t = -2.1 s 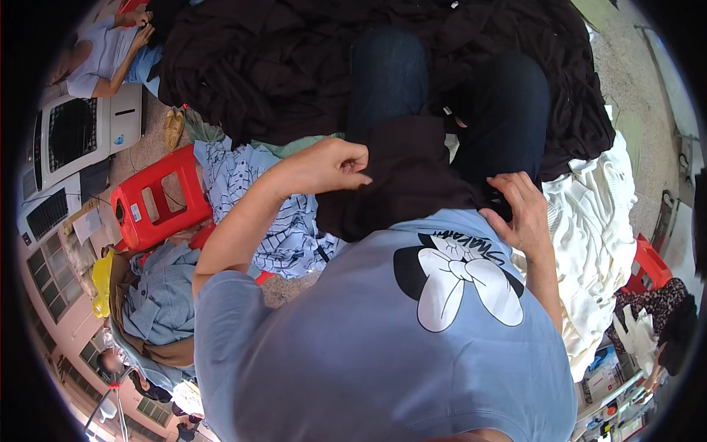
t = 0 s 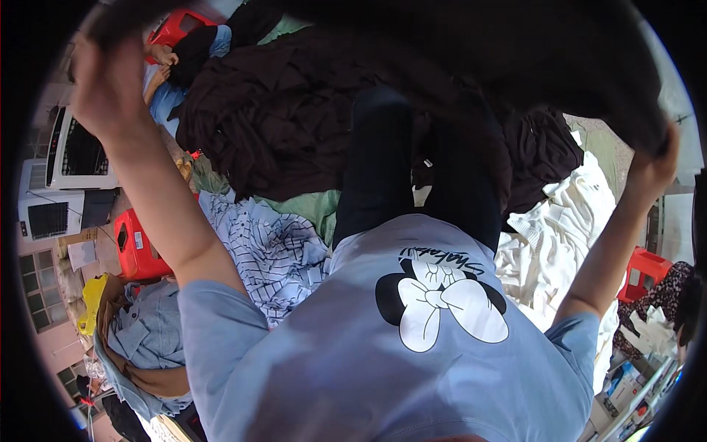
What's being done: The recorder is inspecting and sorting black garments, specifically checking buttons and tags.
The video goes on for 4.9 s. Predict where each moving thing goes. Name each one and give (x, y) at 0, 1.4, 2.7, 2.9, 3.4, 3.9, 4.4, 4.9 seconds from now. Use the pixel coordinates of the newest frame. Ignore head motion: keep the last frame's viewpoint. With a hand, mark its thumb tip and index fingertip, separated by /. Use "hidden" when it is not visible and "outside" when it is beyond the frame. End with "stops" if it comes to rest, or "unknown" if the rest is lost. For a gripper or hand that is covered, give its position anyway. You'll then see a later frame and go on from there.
black buttoned garment: (442, 50) (417, 167) (409, 158) (414, 141) (410, 145) (412, 145) (413, 149) (421, 154)
small black thread snips: hidden (432, 130) (408, 129) (409, 173) (413, 145) (400, 147) (416, 143) (404, 179)
right hand: (637, 123)/(650, 106) (429, 143)/(423, 134) (402, 135)/(393, 124) (404, 158)/(394, 149) (409, 154)/(403, 133) (407, 154)/(404, 138) (410, 147)/(409, 135) (409, 177)/(402, 165)

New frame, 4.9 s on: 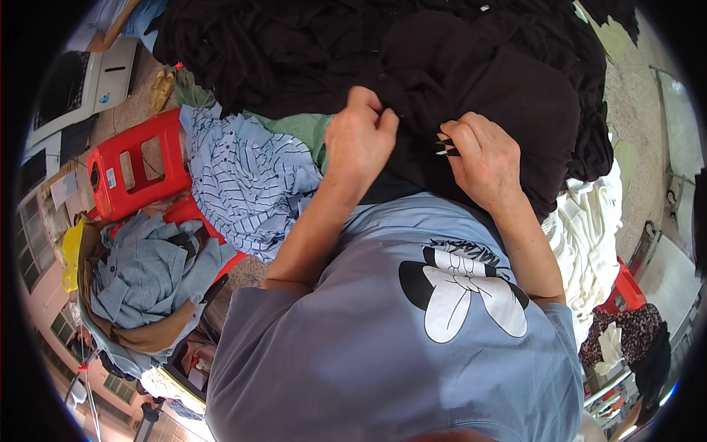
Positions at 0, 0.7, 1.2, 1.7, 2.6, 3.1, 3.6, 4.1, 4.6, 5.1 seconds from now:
small black thread snips: (447, 147) (461, 122) (437, 114) (439, 115) (442, 115) (461, 117) (470, 110) (453, 112) (459, 108) (446, 160)
left hand: (383, 116)/(370, 107) (395, 106)/(402, 116) (403, 108)/(412, 118) (404, 108)/(409, 119) (405, 110)/(410, 121) (412, 112)/(417, 116) (426, 112)/(427, 109) (424, 109)/(425, 110) (428, 110)/(429, 111) (399, 85)/(429, 107)
right hand: (453, 144)/(451, 131) (447, 130)/(461, 110) (434, 121)/(444, 109) (438, 123)/(446, 112) (440, 121)/(447, 112) (432, 114)/(444, 101) (449, 108)/(463, 91) (451, 121)/(464, 105) (457, 119)/(466, 105) (452, 146)/(452, 128)

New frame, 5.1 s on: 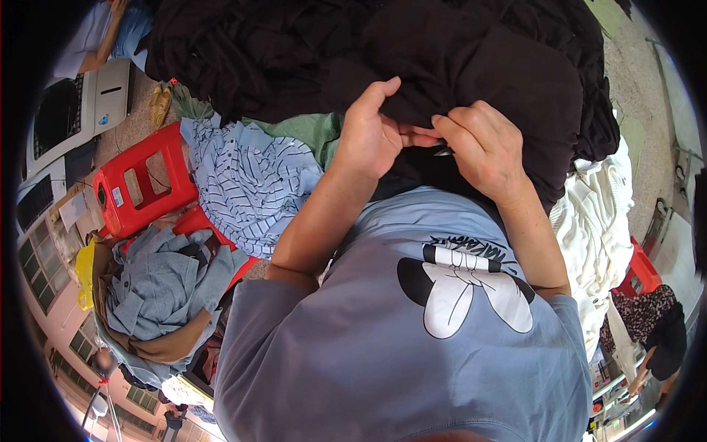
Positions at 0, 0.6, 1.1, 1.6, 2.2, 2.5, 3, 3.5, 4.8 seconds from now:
black buttoned garment: (473, 102) (470, 99) (470, 102) (472, 98) (464, 94) (463, 86) outside hidden hidden
small black thread snips: (444, 150) (452, 105) (439, 105) (440, 105) (428, 96) (435, 147) (511, 151) (502, 128) (575, 74)
bundle of black garments: (541, 24) (541, 24) (541, 24) (541, 24) (541, 24) (541, 24) (541, 24) (541, 24) outside
left hand: (389, 77)/(423, 96) (404, 103)/(417, 98) (416, 107)/(425, 101) (421, 109)/(429, 105) (364, 141)/(380, 128) (356, 80)/(377, 77) unknown
right hand: (449, 135)/(446, 117) (449, 117)/(458, 95) (444, 113)/(451, 99) (446, 114)/(452, 102) (405, 96)/(417, 88) (414, 138)/(421, 131) (489, 132)/(496, 130) (484, 118)/(489, 111) (573, 71)/(562, 75)

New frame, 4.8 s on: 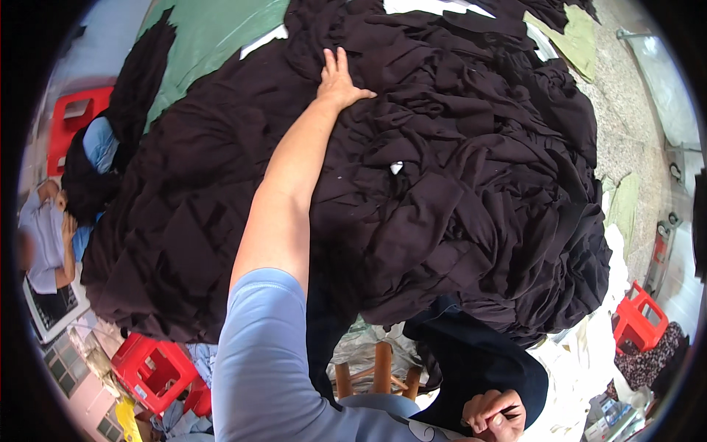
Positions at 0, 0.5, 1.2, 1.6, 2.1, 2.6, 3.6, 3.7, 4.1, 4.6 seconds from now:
small black thread snips: (507, 412) (507, 414) (508, 417) (546, 422) hidden hidden hidden hidden hidden hidden
bundle of black garments: (464, 166) (483, 180) (501, 197) (525, 289) (418, 427) (380, 398) (477, 192) (473, 190) (475, 200) (485, 200)
left hand: (370, 96)/(337, 47) (449, 210)/(466, 190) (455, 288)/(447, 282) (453, 438)/(493, 393) unknown
right hand: (499, 420)/(486, 415) (485, 428)/(474, 423) (497, 420)/(486, 417) (545, 419)/(539, 418) (559, 432)/(565, 428) (505, 419)/(549, 406) (605, 254)/(611, 244) (564, 240)/(571, 230) (547, 199)/(555, 193) (597, 199)/(601, 192)

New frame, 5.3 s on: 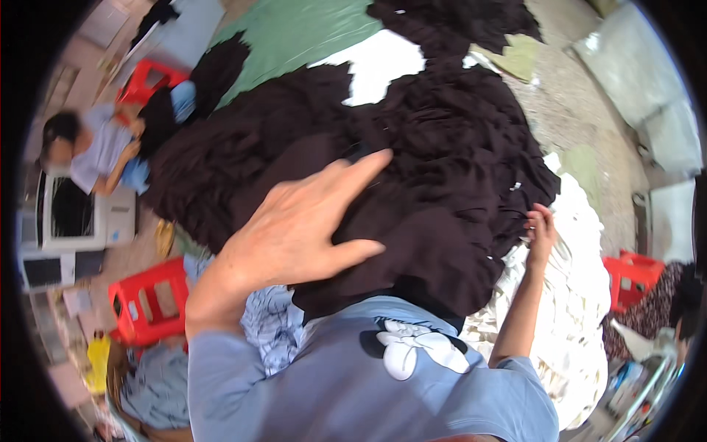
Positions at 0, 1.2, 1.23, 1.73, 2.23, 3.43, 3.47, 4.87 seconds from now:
bundle of black garments: (453, 166) (453, 166) (453, 166) (437, 164) (440, 162) (442, 128) (445, 126) (418, 140)
black buttoned garment: (392, 260) (392, 260) (392, 260) (392, 260) (392, 260) (392, 260) (392, 260) (393, 209)
left hand: (367, 246)/(379, 154) (347, 195)/(345, 171) (346, 195)/(343, 172) (315, 198)/(311, 184) (315, 199)/(311, 185) (328, 190)/(328, 174) (329, 189)/(330, 173) (333, 237)/(336, 209)
right hand: (536, 210)/(535, 201) (456, 93)/(455, 91) (454, 91)/(453, 89) (445, 99)/(447, 97) (440, 148)/(436, 149) (483, 99)/(479, 103) (495, 107)/(491, 111) (434, 81)/(404, 85)

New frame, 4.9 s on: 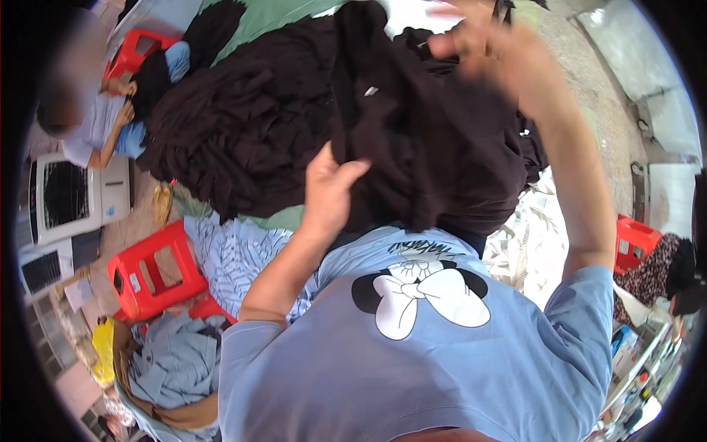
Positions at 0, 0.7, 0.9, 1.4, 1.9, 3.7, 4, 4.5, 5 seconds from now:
small black thread snips: hidden (464, 186) (464, 185) (403, 231) (507, 222) hidden hidden (455, 150) (421, 139)
black buttoned garment: (414, 144) (417, 171) (419, 173) (433, 171) (434, 166) (359, 79) (405, 143) (421, 162) (393, 172)
left hand: (366, 160)/(368, 134) (383, 205)/(391, 195) (364, 203)/(364, 201) (429, 145)/(434, 122) (439, 209)/(428, 196) unknown
right hand: (474, 19)/(441, 21) (474, 196)/(461, 171) (473, 192)/(465, 176) (393, 240)/(385, 235) (516, 204)/(502, 201) (609, 245)/(623, 224) (569, 198)/(557, 189) (447, 153)/(443, 144) (405, 160)/(407, 143)

